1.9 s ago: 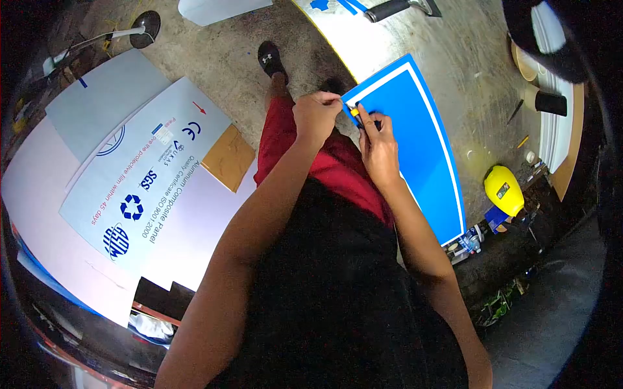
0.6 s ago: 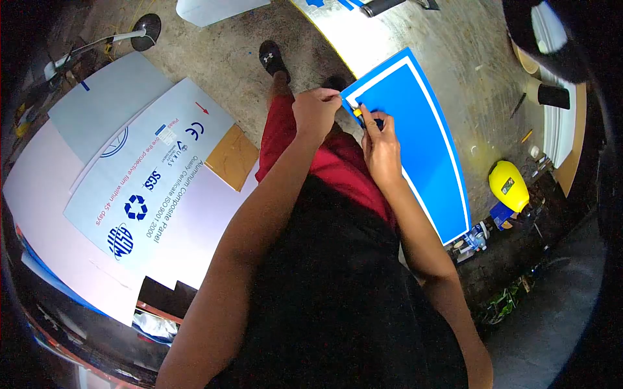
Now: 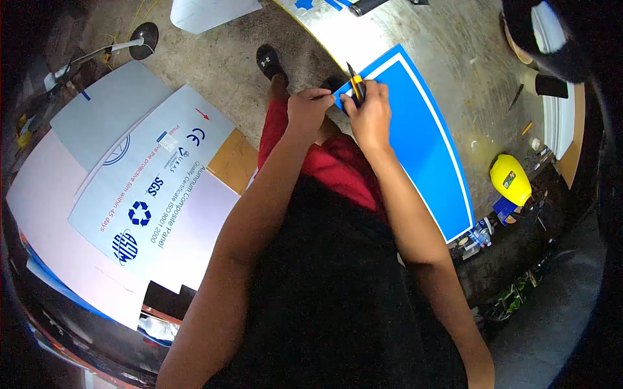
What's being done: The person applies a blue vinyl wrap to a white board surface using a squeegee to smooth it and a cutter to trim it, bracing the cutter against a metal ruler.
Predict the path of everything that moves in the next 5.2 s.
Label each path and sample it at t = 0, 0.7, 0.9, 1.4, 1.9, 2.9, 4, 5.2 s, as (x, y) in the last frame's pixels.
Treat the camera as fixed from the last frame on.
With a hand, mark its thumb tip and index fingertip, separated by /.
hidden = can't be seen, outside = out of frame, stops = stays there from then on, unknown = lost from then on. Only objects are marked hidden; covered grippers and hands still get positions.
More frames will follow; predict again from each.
yellow and black utility knife: (356, 84) (375, 80) (427, 76) (458, 76) (461, 93) stops
black-handled squeegee: (375, 4) (375, 4) (375, 4) (375, 4) outside (381, 98) (331, 124) (380, 80)
left hand: (332, 99)/(329, 93) (310, 98)/(326, 75) (313, 114)/(342, 95) (274, 83)/(278, 71) (292, 2)/(289, 2) outside (366, 42)/(398, 62) (307, 103)/(343, 93)
right hand: (348, 96)/(362, 84) (359, 89)/(375, 84) (416, 84)/(429, 80) (455, 82)/(468, 75) outside/(400, 6) (381, 101)/(375, 112) (327, 130)/(325, 137) (406, 86)/(404, 93)

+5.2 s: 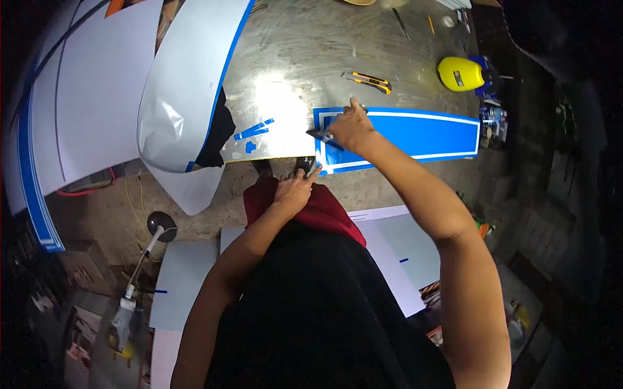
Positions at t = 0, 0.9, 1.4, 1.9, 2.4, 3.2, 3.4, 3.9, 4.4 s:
black-handled squeegee: (327, 138) (338, 135) (332, 190) (360, 205) (374, 170) (279, 169) (269, 155) (274, 110) (272, 88)
left hand: (309, 192)/(319, 167) (295, 134)/(314, 112) (299, 129)/(320, 116) (310, 187)/(319, 172) (259, 241)/(247, 231) outside unknown
right hand: (341, 132)/(344, 135) (342, 141)/(345, 152) (334, 195)/(336, 202) (362, 213)/(361, 216) (375, 186)/(379, 182) (284, 200)/(293, 178) (275, 186)/(286, 169) (273, 131)/(286, 117) (269, 110)/(284, 98)

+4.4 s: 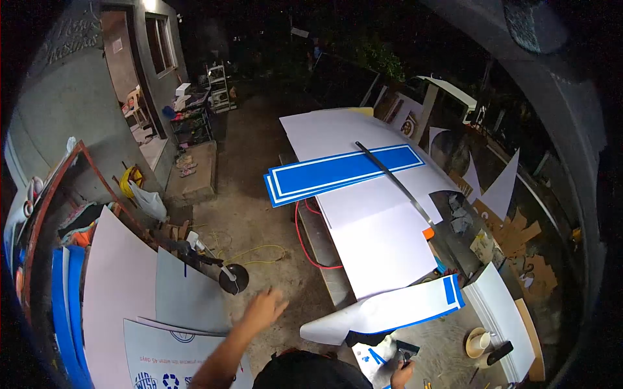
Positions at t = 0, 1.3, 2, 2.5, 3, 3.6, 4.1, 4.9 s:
black-handled squeegee: (406, 353) (414, 345) (403, 344) (396, 371) (386, 352) (393, 346) (392, 355) (392, 355)
white backing sheet with blue vinyl remnants: (389, 311) (389, 311) (389, 311) (389, 311) (389, 311) (414, 308) (388, 322) (358, 324)
left hand: (285, 305)/(277, 297) (279, 358)/(277, 358) (250, 351)/(251, 349) (238, 338)/(237, 337) (306, 327)/(308, 314) (364, 306)/(362, 303) (375, 332)/(397, 313) (284, 349)/(299, 340)
right hand: (399, 358)/(404, 361) (410, 353)/(415, 354) (396, 354)/(402, 353) (396, 380)/(403, 377) (390, 364)/(396, 358) (397, 347)/(402, 345) (431, 310)/(412, 314) (413, 310)/(422, 301)

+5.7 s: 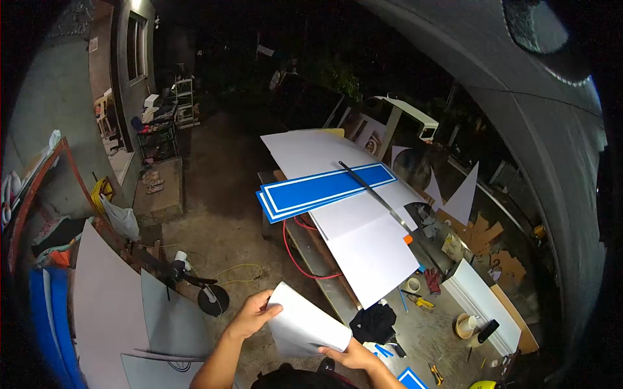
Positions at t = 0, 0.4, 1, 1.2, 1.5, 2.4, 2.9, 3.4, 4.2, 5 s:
white backing sheet with blue vinyl remnants: (307, 324) (327, 304) (339, 302) (363, 300) (375, 285) (454, 338) (455, 336) (424, 339) (407, 343) (378, 347)
narrow blue vinyl strip: hidden hidden hidden hidden hidden hidden hidden (480, 307) (451, 303) (427, 303)
left hand: (281, 309)/(284, 296) (298, 318)/(303, 299) (309, 327)/(314, 320) (326, 330)/(331, 323) (350, 325)/(349, 313) (394, 349)/(391, 320) (383, 354)/(384, 346) (460, 316)/(458, 306) (439, 314)/(438, 309) (412, 314)/(414, 307)
right hand: (319, 350)/(319, 334) (370, 314)/(360, 300) (374, 306)/(378, 292) (391, 305)/(394, 293) (429, 304)/(455, 290) (504, 337)/(496, 332) (493, 356)/(485, 350) (447, 368)/(436, 361) (446, 321)/(457, 309) (425, 315)/(431, 309)

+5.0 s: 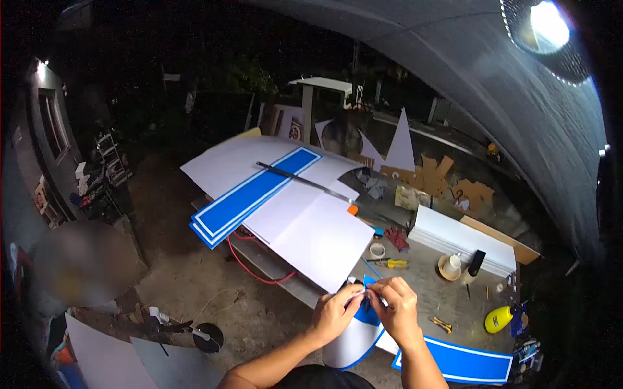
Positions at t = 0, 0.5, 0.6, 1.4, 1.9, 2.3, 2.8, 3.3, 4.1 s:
white backing sheet with blue vinyl remnants: (355, 331) (377, 339) (381, 344) (408, 353) (412, 339) (401, 310) (410, 247) (389, 220) (389, 267)
narrow blue vinyl strip: (370, 281) (401, 290) (409, 292) (451, 309) (466, 303) (496, 285) (507, 308) (489, 321) (473, 304)
left hand: (360, 296)/(359, 288) (391, 305)/(391, 295) (400, 309)/(401, 298) (444, 322)/(444, 315) (435, 313)/(435, 304) (409, 287)/(403, 277) (404, 168)/(395, 160) (390, 129)/(385, 125) (390, 232)/(393, 226)
right hand: (371, 295)/(374, 287) (405, 302)/(409, 295) (413, 304)/(418, 298) (455, 317)/(458, 313) (476, 297)/(474, 296) (525, 282)/(523, 280) (524, 301)/(522, 301) (510, 316)/(508, 318) (501, 300)/(500, 301)

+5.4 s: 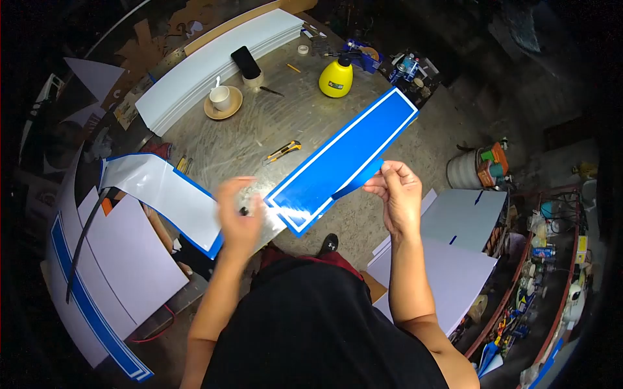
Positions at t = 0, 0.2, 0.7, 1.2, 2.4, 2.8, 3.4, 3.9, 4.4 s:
narrow blue vinyl strip: (358, 180) (398, 193) (457, 184) (457, 128) (443, 100) (431, 93) (419, 100) (405, 98) (403, 100)
left hand: (260, 197)/(250, 183) (398, 210)/(399, 191) (452, 193)/(456, 185) (452, 128)/(452, 130) (446, 115)/(446, 117) (439, 111)/(437, 110) (430, 113)/(430, 114) (416, 112)/(415, 114) (415, 113)/(415, 115)
right hand: (386, 164)/(380, 165) (421, 180)/(414, 181) (467, 182)/(463, 182) (474, 144)/(470, 142) (444, 88)/(445, 86) (427, 80)/(426, 79) (410, 88)/(409, 88) (396, 87)/(395, 86) (393, 89)/(391, 89)

